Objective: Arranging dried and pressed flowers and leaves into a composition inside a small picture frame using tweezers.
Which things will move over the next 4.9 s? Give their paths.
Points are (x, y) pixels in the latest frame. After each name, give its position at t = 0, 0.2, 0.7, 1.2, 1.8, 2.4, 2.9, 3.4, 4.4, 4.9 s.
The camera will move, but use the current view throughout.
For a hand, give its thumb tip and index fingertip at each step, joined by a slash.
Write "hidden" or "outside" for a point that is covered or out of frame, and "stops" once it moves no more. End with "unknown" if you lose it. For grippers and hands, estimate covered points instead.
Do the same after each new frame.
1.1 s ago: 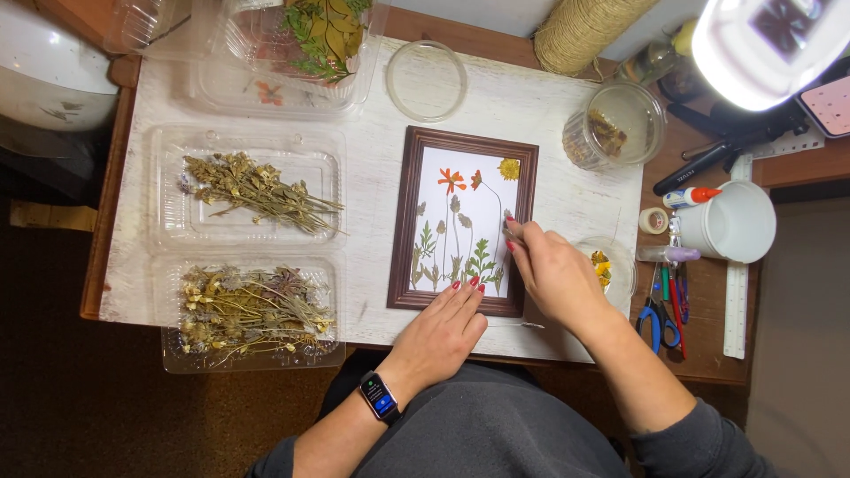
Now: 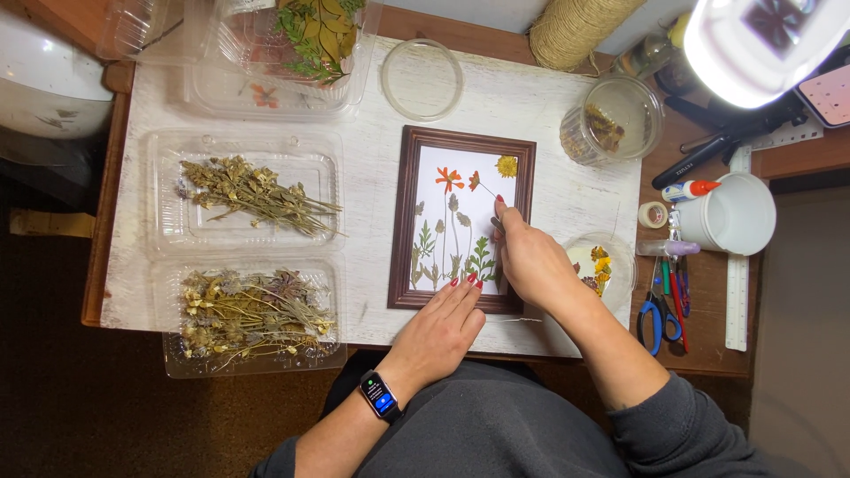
metal tweezers: (497, 224) (495, 224) (496, 224) (496, 232) (525, 222) (549, 242) (525, 246) (512, 245) (509, 217) (510, 218)
dried gray-green sprig with bud: (515, 319) (515, 319) (515, 319) (515, 319) (494, 317) (471, 315) (478, 314) (480, 317) (482, 238) (481, 238)
left hand: (472, 324)/(470, 316) (472, 324)/(470, 316) (471, 324)/(469, 315) (470, 322)/(470, 314) (472, 318)/(475, 310) (466, 299)/(468, 295) (475, 299)/(478, 292) (477, 302)/(479, 294) (478, 317)/(483, 295) (477, 319)/(481, 297)
right hand: (508, 241)/(503, 207) (504, 242)/(502, 210) (512, 242)/(503, 206) (511, 250)/(501, 212) (523, 236)/(523, 214) (553, 235)/(535, 233) (524, 254)/(524, 238) (507, 254)/(510, 240) (504, 222)/(511, 212) (502, 222)/(510, 213)

